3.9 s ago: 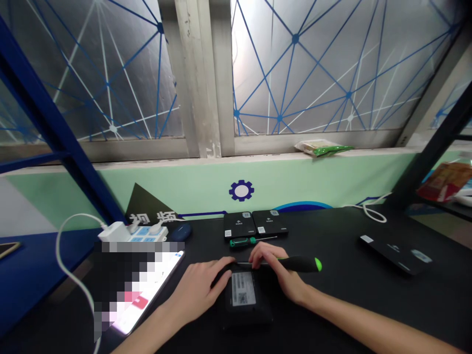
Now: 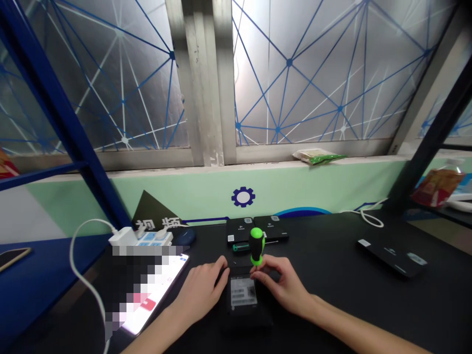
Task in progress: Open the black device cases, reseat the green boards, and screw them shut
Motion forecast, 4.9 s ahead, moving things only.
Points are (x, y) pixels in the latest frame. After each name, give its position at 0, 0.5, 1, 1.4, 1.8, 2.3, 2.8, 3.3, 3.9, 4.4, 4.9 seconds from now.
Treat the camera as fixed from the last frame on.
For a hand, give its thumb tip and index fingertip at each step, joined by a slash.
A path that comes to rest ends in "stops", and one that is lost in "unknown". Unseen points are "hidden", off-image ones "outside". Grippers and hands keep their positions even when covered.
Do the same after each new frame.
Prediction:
large black and lime-green screwdriver: (257, 252) (257, 251) (259, 243) (259, 243) (253, 249) (253, 246) (263, 245) (263, 243) (260, 243) (256, 245) (259, 247)

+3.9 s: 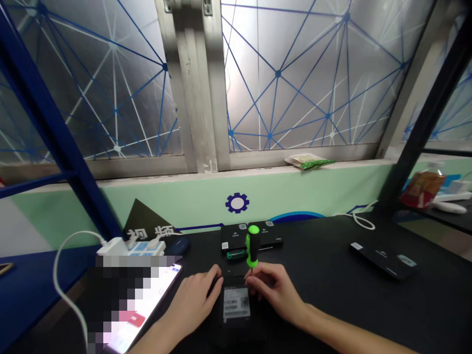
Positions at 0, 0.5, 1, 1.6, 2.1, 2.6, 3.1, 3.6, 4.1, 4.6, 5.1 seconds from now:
large black and lime-green screwdriver: (253, 251) (249, 253) (252, 255) (263, 251) (290, 282) (283, 285) (284, 279) (295, 256) (272, 268) (270, 281) (272, 294)
black device case shell with white label: (239, 307) (239, 306) (239, 307) (240, 308) (240, 309) (241, 309) (241, 309) (242, 316) (242, 319) (242, 314) (241, 311)
left hand: (221, 277)/(220, 281) (221, 277)/(220, 282) (221, 277)/(220, 281) (222, 277)/(220, 282) (227, 285)/(221, 283) (230, 287)/(233, 276) (229, 286)/(230, 273) (231, 293)/(214, 300) (230, 294)/(230, 289) (224, 293)/(230, 287) (224, 283)/(231, 283)
right hand: (247, 280)/(248, 284) (246, 280)/(249, 283) (245, 284)/(249, 283) (254, 273)/(250, 277) (261, 265)/(257, 278) (256, 270)/(255, 292) (261, 264)/(258, 287) (274, 244)/(276, 256) (257, 257)/(264, 260) (260, 274)/(255, 257) (258, 269)/(254, 259)

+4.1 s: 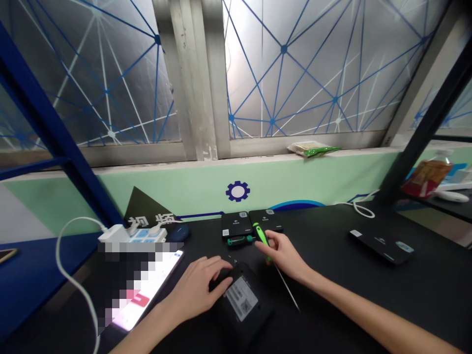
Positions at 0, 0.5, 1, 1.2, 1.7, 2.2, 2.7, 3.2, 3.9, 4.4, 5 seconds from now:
large black and lime-green screwdriver: (271, 254) (269, 266) (271, 278) stops
small teal and black screwdriver: (248, 239) (248, 239) (248, 239) (248, 239) (248, 239) (248, 239) (248, 239) (248, 239) (244, 241) (241, 240) (249, 213)
black device case shell with white label: (242, 300) (242, 296) (241, 293) (241, 293) (240, 292) stops
left hand: (230, 278)/(231, 273) (225, 276)/(230, 272) (224, 268)/(231, 268) (224, 266)/(229, 265) (224, 266)/(225, 272) (224, 265)/(225, 271) (223, 265)/(224, 272) (223, 265)/(225, 272) (223, 264)/(220, 272) (224, 272)/(227, 266) (234, 321)/(235, 265)
right hand: (257, 243)/(263, 247) (259, 259)/(255, 244) (257, 255)/(254, 245) (258, 253)/(254, 244) (258, 256)/(254, 244) (259, 258)/(256, 246) (260, 255)/(257, 245) (262, 244)/(257, 242) (245, 247)/(239, 238) (241, 245)/(236, 236) (248, 204)/(248, 200)

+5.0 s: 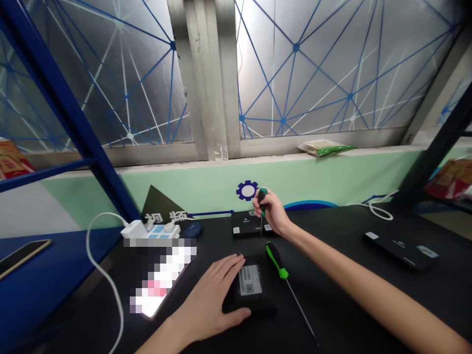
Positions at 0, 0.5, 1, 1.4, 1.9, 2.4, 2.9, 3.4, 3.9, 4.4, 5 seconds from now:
small teal and black screwdriver: (263, 210) (264, 219) (262, 223) (263, 223) (261, 224) (261, 224) (261, 225) (261, 228) (259, 230) stops
left hand: (248, 313)/(248, 261) (244, 318)/(245, 259) (244, 318)/(245, 260) (243, 317)/(246, 260) (242, 318)/(245, 260) (241, 319)/(244, 261) (240, 320)/(245, 262) (238, 323)/(245, 262) (233, 327)/(244, 269) (233, 328)/(242, 276) (233, 329)/(241, 276)
right hand: (260, 203)/(260, 199) (256, 195)/(266, 208) (252, 202)/(266, 214) (251, 198)/(260, 213) (247, 202)/(258, 215) (248, 199)/(258, 213) (252, 199)/(259, 212) (252, 201)/(259, 212) (251, 207)/(257, 214) (250, 207)/(257, 215) (248, 210)/(255, 218)

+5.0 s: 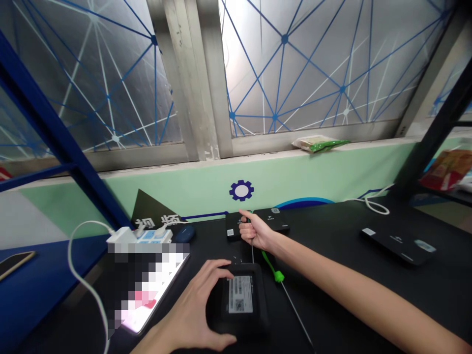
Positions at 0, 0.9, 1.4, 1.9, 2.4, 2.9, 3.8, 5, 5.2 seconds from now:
small teal and black screwdriver: (251, 234) (250, 233) (282, 233) (287, 263) (285, 266) (281, 266) (274, 256) stops
black device case shell with white label: (241, 297) (241, 296) (243, 295) (244, 295) (244, 295) (244, 295) (245, 297) (249, 309) (249, 311)
left hand: (225, 341)/(233, 283) (227, 342)/(235, 275) (230, 341)/(235, 276) (217, 278)/(226, 264) (214, 284)/(225, 267) (215, 284)/(224, 271) (217, 281)/(226, 270) stops
right hand: (241, 211)/(247, 219) (236, 208)/(246, 216) (257, 211)/(270, 221) (270, 238)/(274, 245) (270, 239)/(273, 246) (268, 235)/(273, 244) (255, 336)/(231, 282) (253, 340)/(236, 286) outside/(234, 294)

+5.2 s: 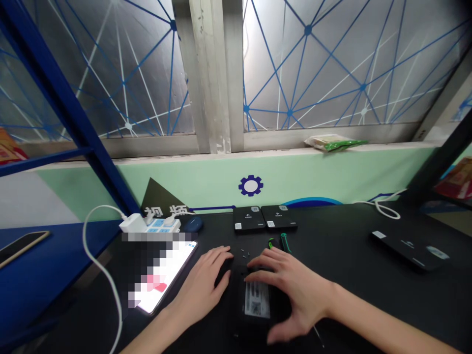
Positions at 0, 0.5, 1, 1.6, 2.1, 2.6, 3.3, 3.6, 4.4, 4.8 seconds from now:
black device case shell with white label: (258, 300) (254, 281) (253, 278) (256, 277) (254, 278) (254, 277) (254, 275) (254, 275) (258, 248) (240, 228)
right hand: (268, 341)/(244, 283) (269, 320)/(245, 268) (267, 316)/(246, 266) (269, 313)/(252, 265) (262, 319)/(244, 260) (269, 312)/(245, 261) (269, 308)/(245, 262) (267, 312)/(244, 261) (266, 272)/(253, 236) (242, 246)/(236, 219)

